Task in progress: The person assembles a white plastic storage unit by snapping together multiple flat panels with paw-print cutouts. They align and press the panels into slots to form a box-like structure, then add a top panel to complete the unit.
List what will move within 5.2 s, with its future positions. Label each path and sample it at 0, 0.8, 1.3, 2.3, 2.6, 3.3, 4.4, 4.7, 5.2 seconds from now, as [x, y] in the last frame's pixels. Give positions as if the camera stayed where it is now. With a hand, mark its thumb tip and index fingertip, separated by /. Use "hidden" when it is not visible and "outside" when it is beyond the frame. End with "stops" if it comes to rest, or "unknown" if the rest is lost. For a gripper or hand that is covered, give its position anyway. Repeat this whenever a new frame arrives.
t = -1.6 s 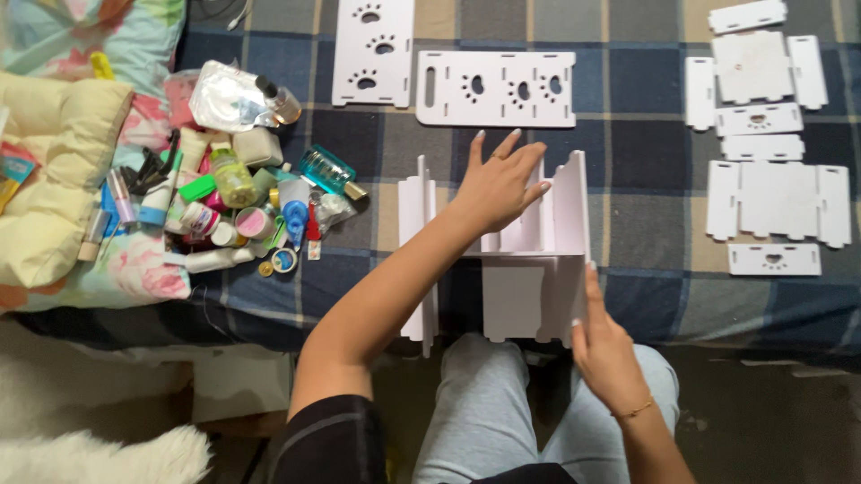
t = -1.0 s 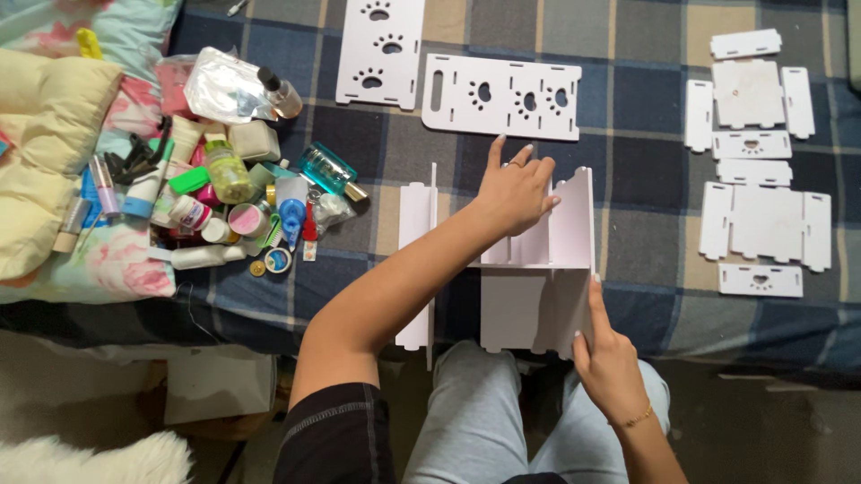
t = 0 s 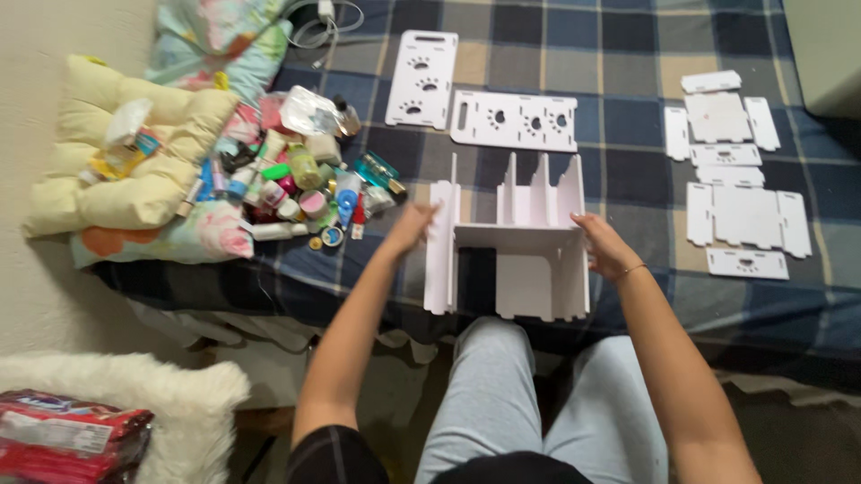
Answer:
white shelf frame with dividers: [511, 233] [519, 234] [542, 189] [554, 220] stops
white paw-print side panel with handle slot: [514, 120] [514, 120] [514, 120] [514, 120] [508, 115] [660, 25] [569, 153] [568, 155] [566, 167]
left hand: [446, 202]/[437, 222] [460, 255]/[452, 202] [473, 245]/[468, 201] [439, 257]/[429, 248] [443, 241]/[436, 233] [416, 204]/[412, 193] [464, 109]/[473, 104] [463, 109]/[464, 98] [453, 113]/[459, 94]
right hand: [574, 216]/[574, 217] [577, 234]/[583, 204] [591, 241]/[616, 206] [619, 139]/[610, 140] [565, 123]/[566, 132] [779, 85]/[762, 80] [679, 185]/[662, 189] [677, 184]/[664, 193] [671, 194]/[661, 200]

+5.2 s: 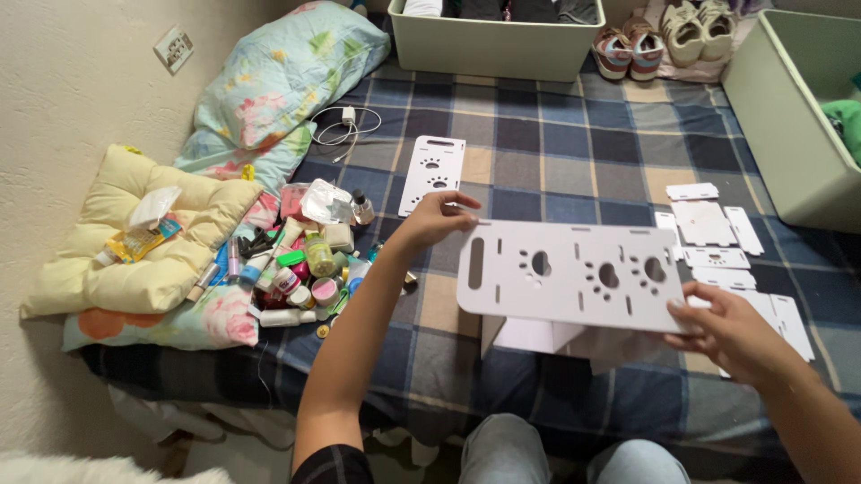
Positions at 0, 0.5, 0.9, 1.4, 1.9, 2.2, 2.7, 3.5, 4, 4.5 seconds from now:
white paw-print side panel with handle slot: [572, 274] [573, 279] [571, 285] [569, 281] [583, 294] [585, 299] [596, 299] [599, 306] [597, 307] [592, 308]
left hand: [473, 224]/[478, 207] [478, 220]/[478, 208] [479, 227]/[483, 218] [477, 221]/[488, 224] [475, 210]/[490, 220] [473, 217]/[491, 214] [474, 210]/[492, 211] [486, 220]/[497, 219] [475, 214]/[492, 212] [478, 220]/[485, 204]
right hand: [672, 306]/[663, 310] [674, 304]/[683, 286] [668, 309]/[680, 277] [663, 302]/[676, 273] [689, 331]/[702, 290] [701, 333]/[707, 292] [713, 337]/[719, 303] [712, 338]/[712, 309] [717, 338]/[717, 310] [699, 340]/[705, 312]

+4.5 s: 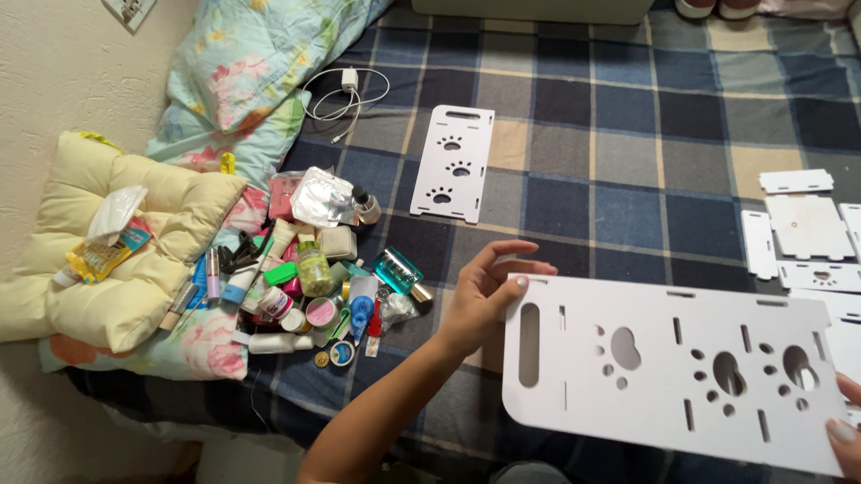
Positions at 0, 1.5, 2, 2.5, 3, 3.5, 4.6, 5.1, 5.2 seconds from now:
white paw-print side panel with handle slot: [669, 368] [658, 369] [656, 375] [680, 404] [663, 400] [656, 398] [655, 391] [653, 396] [649, 388]
left hand: [524, 283]/[534, 256] [563, 419]/[500, 400] [545, 410]/[482, 368] [559, 424]/[505, 350] [549, 434]/[507, 316] [545, 428]/[499, 311] [555, 426]/[505, 315] [557, 432]/[542, 331] [567, 434]/[540, 329]
right hand: [811, 408]/[822, 366] [810, 432]/[823, 393] [810, 438]/[823, 399] [762, 369]/[761, 318] [555, 288]/[553, 283] [531, 296]/[523, 296] [529, 301]/[502, 301] [531, 312]/[503, 293] [563, 326]/[528, 292]

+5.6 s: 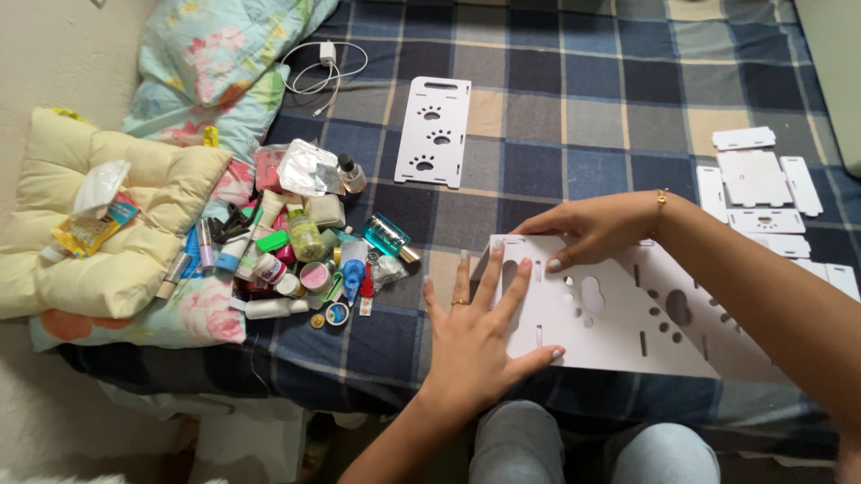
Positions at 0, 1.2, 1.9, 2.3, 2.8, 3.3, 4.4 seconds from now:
white paw-print side panel with handle slot: [619, 304] [624, 330] [621, 328] [614, 321] [607, 321] [611, 312] [638, 316]
left hand: [559, 356]/[526, 264] [620, 273]/[600, 267] [623, 268]/[600, 266] [618, 262]/[596, 263] [626, 270]/[603, 250] [630, 388]/[638, 265] [647, 395]/[640, 261]
right hand: [547, 274]/[507, 248] [654, 276]/[641, 266] [644, 271]/[634, 268] [630, 268]/[633, 265] [638, 271]/[632, 263] [638, 257]/[633, 254] [629, 367]/[630, 378]

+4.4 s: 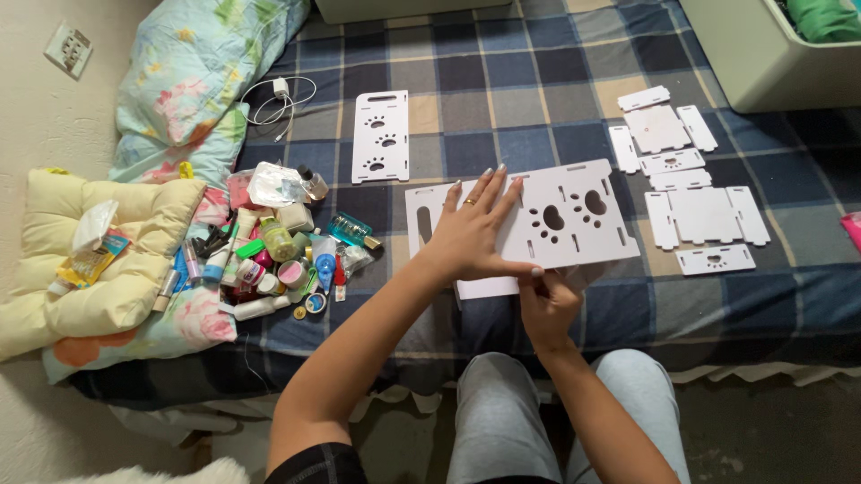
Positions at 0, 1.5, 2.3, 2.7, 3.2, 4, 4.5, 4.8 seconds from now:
white shelf frame with dividers: [504, 285] [499, 283] [531, 277] [517, 285] stops
left hand: [535, 279]/[515, 179] [542, 273]/[529, 176] [549, 264]/[520, 183] [557, 271]/[559, 191] [556, 273]/[555, 189] [551, 288]/[552, 188] [564, 266]/[561, 188] [560, 270]/[563, 190]
right hand: [525, 266]/[530, 276] [513, 258]/[547, 241] [545, 287]/[562, 281] [556, 258]/[563, 247] [549, 250]/[557, 241] [550, 254]/[561, 247] [555, 246]/[564, 234] [553, 247]/[558, 236]

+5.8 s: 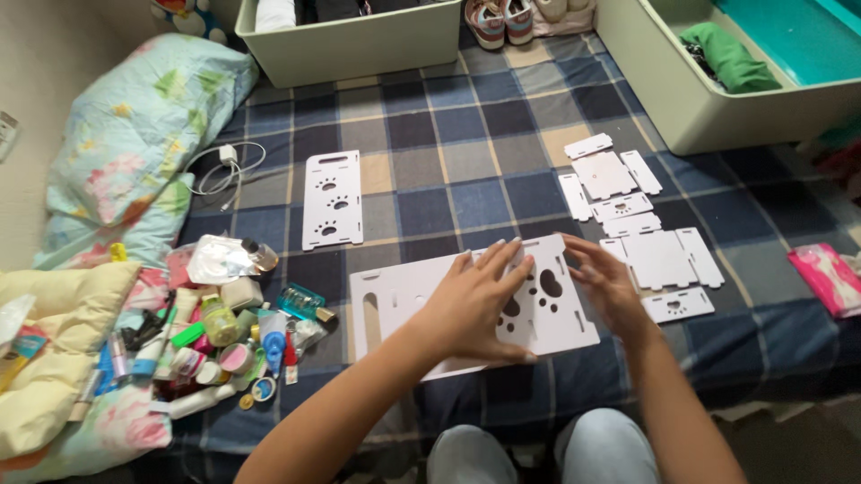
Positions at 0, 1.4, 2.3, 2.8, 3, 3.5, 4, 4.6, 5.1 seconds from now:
white shelf frame with dividers: [464, 368] [545, 360] [458, 356] [472, 357] [494, 359] stops
left hand: [530, 363]/[526, 254] [524, 362]/[562, 290] [539, 351]/[568, 266] [537, 352]/[560, 275] [517, 342]/[506, 238] [487, 364]/[455, 261] [426, 373]/[387, 278] [429, 367]/[393, 275] [425, 342]/[380, 259]
right hand: [587, 275]/[570, 247] [560, 337]/[564, 320] [560, 289]/[568, 280] [561, 317]/[582, 299] [563, 327]/[579, 311] [569, 338]/[582, 318] [569, 348]/[580, 322] [565, 342]/[577, 315] [572, 336]/[591, 304]

